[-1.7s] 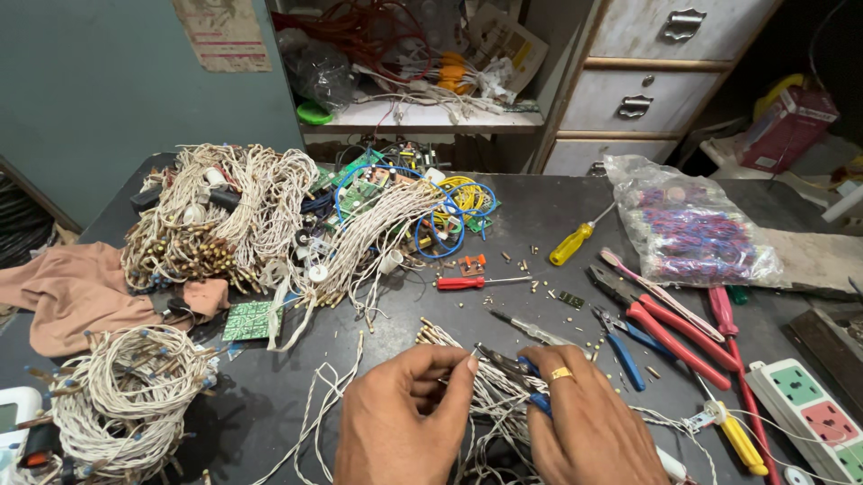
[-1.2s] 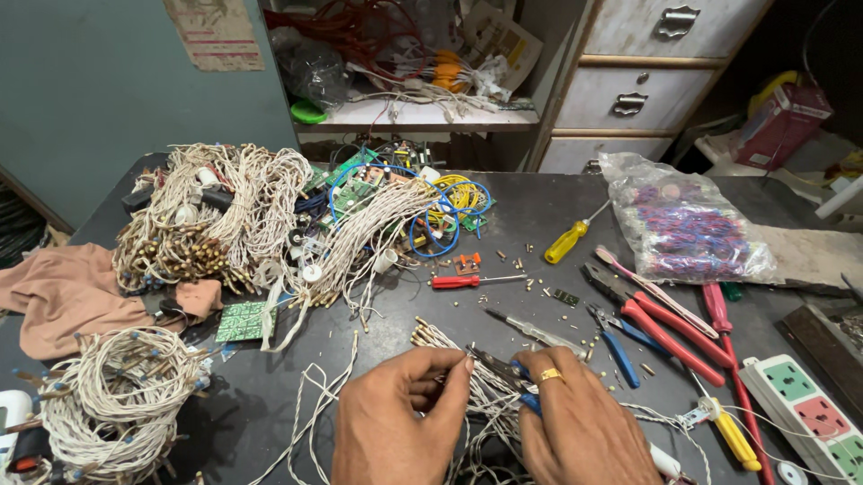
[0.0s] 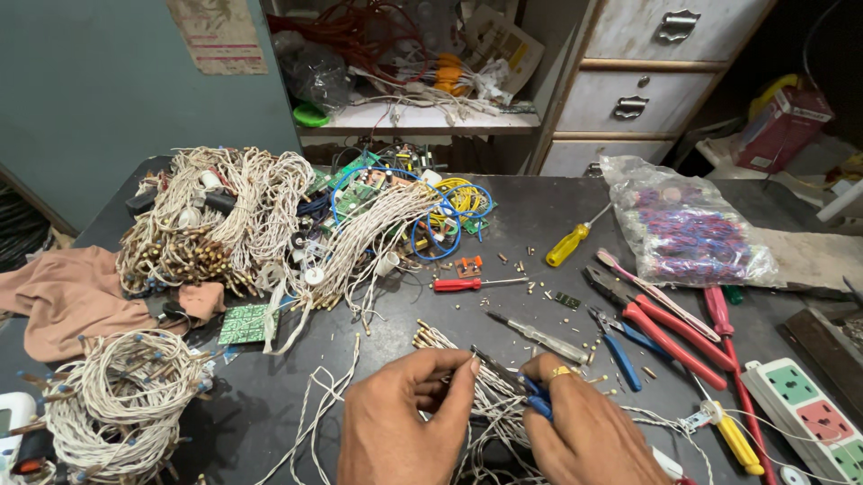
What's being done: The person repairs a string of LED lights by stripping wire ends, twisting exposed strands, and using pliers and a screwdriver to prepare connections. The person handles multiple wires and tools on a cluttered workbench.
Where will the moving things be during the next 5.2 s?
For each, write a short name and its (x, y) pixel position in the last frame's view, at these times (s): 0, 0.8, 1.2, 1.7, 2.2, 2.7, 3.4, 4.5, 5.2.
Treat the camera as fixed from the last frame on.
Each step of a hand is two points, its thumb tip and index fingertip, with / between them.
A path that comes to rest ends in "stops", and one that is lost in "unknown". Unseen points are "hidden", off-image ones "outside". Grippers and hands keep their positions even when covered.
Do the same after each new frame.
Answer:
blue-handled wire cutters: (520, 383) (538, 380) (540, 384) (535, 379) (538, 371) (535, 376) (531, 375) (526, 382) (595, 352)
left hand: (476, 359)/(464, 347) (489, 367)/(478, 355) (481, 376)/(478, 366) (482, 376)/(480, 364) (481, 367)/(474, 363) (481, 360)/(477, 357) (473, 364)/(463, 347) (480, 372)/(470, 358) (472, 365)/(462, 359)
right hand: (536, 411)/(532, 368) (547, 417)/(541, 368) (548, 409)/(531, 368) (556, 407)/(537, 349) (561, 409)/(541, 338) (552, 417)/(534, 341) (546, 408)/(526, 341) (541, 417)/(536, 356) (590, 371)/(599, 345)

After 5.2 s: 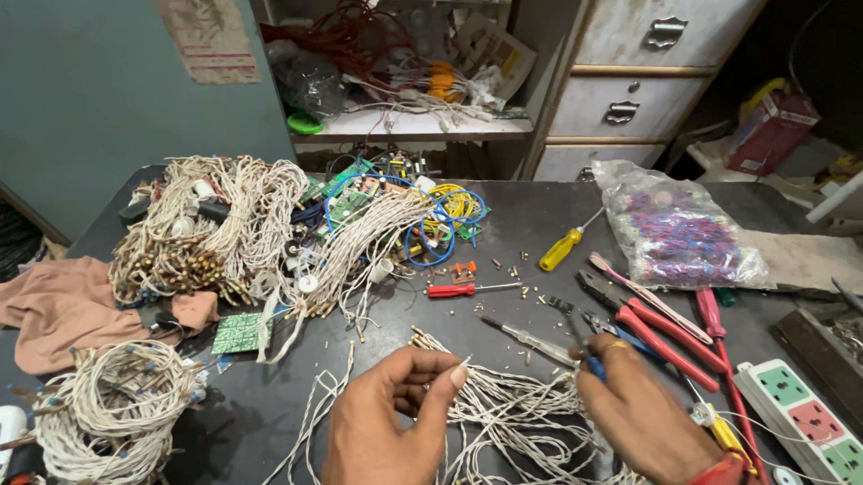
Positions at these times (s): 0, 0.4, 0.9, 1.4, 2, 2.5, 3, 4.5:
blue-handled wire cutters: (588, 353) (593, 357) (594, 329) stops
left hand: (465, 368)/(456, 362) (460, 359)/(453, 355) (454, 358)/(450, 347) (471, 364)/(468, 353) (479, 372)/(486, 367) (476, 363)/(486, 363) (466, 363)/(475, 354) (480, 367)/(481, 362)
right hand: (584, 372)/(593, 346) (579, 364)/(605, 344) (591, 342)/(615, 335) (502, 391)/(494, 370) (505, 382)/(497, 369) (509, 381)/(504, 365) (501, 382)/(496, 361) (519, 371)/(516, 352)

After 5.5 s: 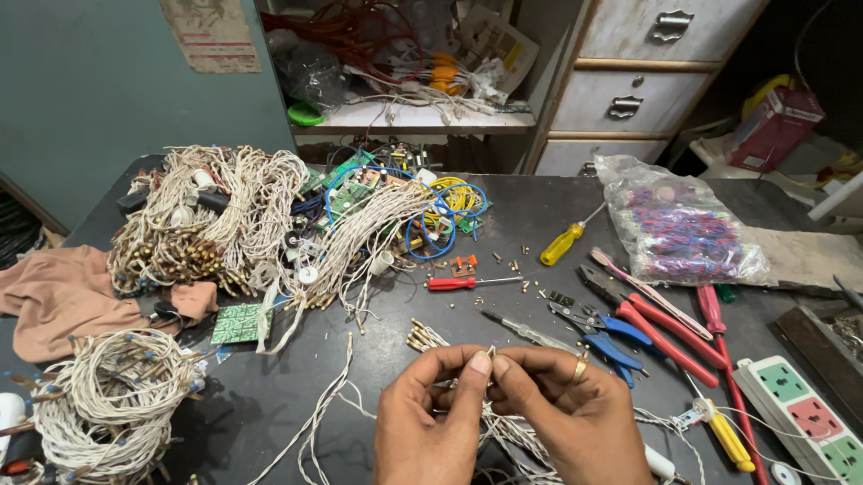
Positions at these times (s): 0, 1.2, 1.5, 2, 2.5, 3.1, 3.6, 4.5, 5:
red-handled pliers: (636, 313) (636, 313) (636, 313) (636, 313) (636, 313) (636, 313) (637, 311) (668, 476) (645, 469)
white twisted LED light string: (495, 418) (501, 423) (500, 425) (498, 424) (488, 421) (502, 402) (507, 402) (507, 407) (522, 411)
left hand: (482, 364)/(487, 355) (483, 363)/(493, 353) (482, 360)/(493, 356) (482, 359)/(488, 351) (475, 355)/(481, 356) (475, 355)/(474, 350) (475, 345)/(469, 351) (481, 376)/(483, 369) (498, 394)/(501, 385)
right hand: (511, 372)/(498, 358) (513, 372)/(502, 359) (508, 374)/(501, 361) (507, 377)/(497, 360) (497, 392)/(490, 358) (529, 362)/(528, 349) (671, 369)/(670, 307) (752, 420)/(735, 428) outside

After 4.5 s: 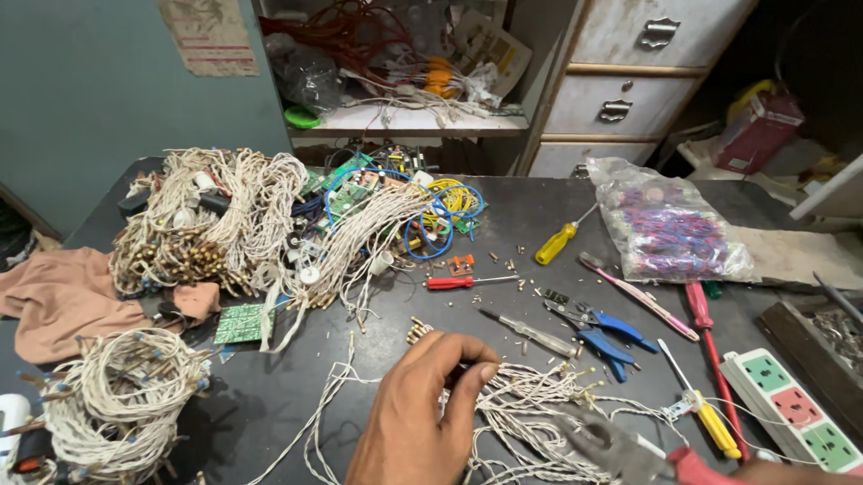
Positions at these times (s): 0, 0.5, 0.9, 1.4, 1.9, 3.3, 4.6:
red-handled pliers: (661, 465) (639, 458) (635, 451) (635, 453) (608, 420) (639, 466) (651, 408)
white twisted LED light string: (507, 396) (521, 399) (519, 403) (520, 402) (513, 387) (530, 394) (504, 394)
left hand: (481, 367)/(483, 361) (498, 384)/(500, 375) (497, 392)/(506, 382) (497, 394)/(499, 385) (491, 407)/(485, 408) (501, 407)/(507, 393) (472, 354)/(469, 342)
right hand: (740, 408)/(725, 417) (718, 480)/(688, 480) outside outside/(669, 472) (662, 446)/(644, 386) (594, 461)/(574, 432) (694, 453)/(670, 416)

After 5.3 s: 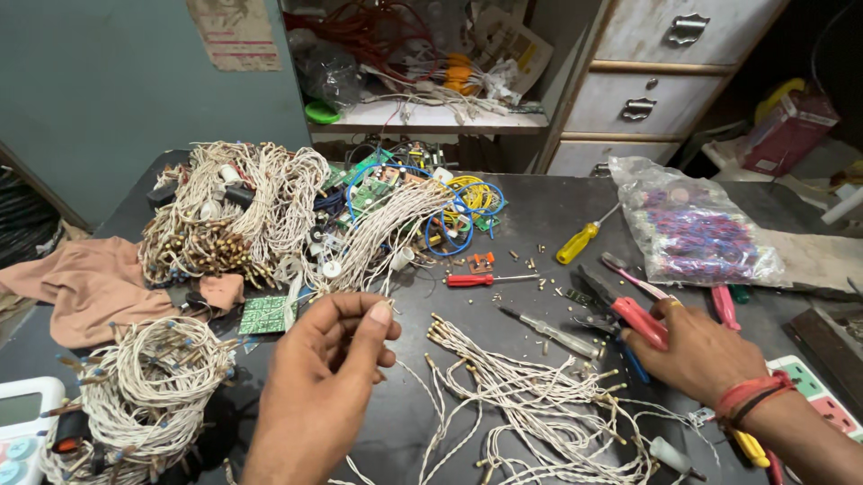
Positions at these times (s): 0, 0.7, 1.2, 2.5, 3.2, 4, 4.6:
red-handled pliers: (626, 311) (612, 282) stops
clear tester screwdriver: (549, 330) (549, 330) (549, 330) (549, 330) (549, 330) (555, 329) (588, 288)
white twisted LED light string: (512, 391) (465, 383) (487, 372) (529, 390) (521, 386) stops
left hand: (382, 320)/(386, 316) (330, 305)/(351, 301) (307, 306)/(327, 298) (510, 402)/(494, 385) (477, 363)/(467, 364) (478, 368)/(481, 367) (466, 341)/(459, 354)
right hand: (627, 337)/(662, 308) (498, 423)/(479, 391) (499, 421)/(476, 393) (609, 336)/(606, 317) (573, 361)/(564, 342) (577, 350)/(587, 339) (658, 296)/(641, 284)

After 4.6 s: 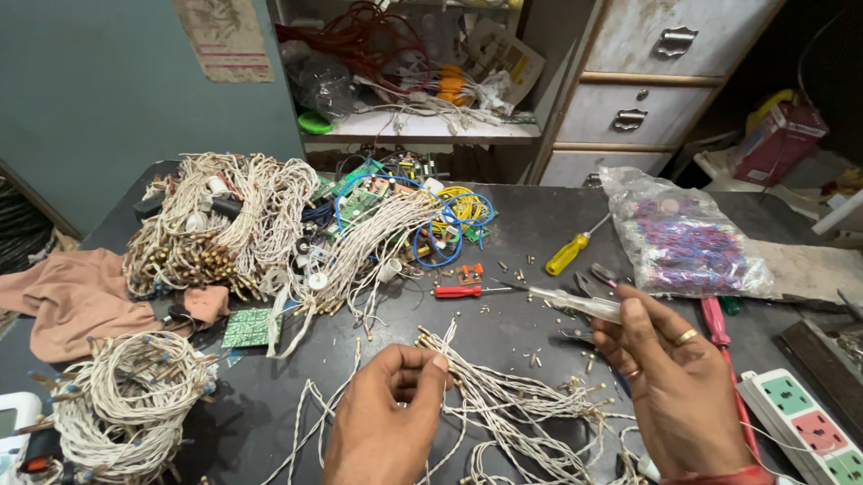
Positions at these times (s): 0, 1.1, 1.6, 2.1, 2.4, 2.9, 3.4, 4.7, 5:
clear tester screwdriver: (569, 300) (555, 324) (553, 326) (554, 327) (551, 326) (552, 325) (553, 326) (625, 321) hidden
left hand: (445, 356)/(438, 368) (463, 373)/(450, 380) (462, 373)/(449, 382) (461, 374)/(447, 389) (460, 373)/(446, 384) (456, 371)/(440, 380) (454, 374)/(440, 391) (444, 348)/(439, 359) (402, 328)/(410, 336)
right hand: (636, 309)/(621, 296) (620, 312)/(614, 316) (619, 312)/(613, 317) (619, 315)/(611, 317) (617, 316)/(608, 318) (618, 316)/(614, 321) (617, 315)/(610, 317) (692, 292)/(681, 293) (607, 319)/(581, 318)

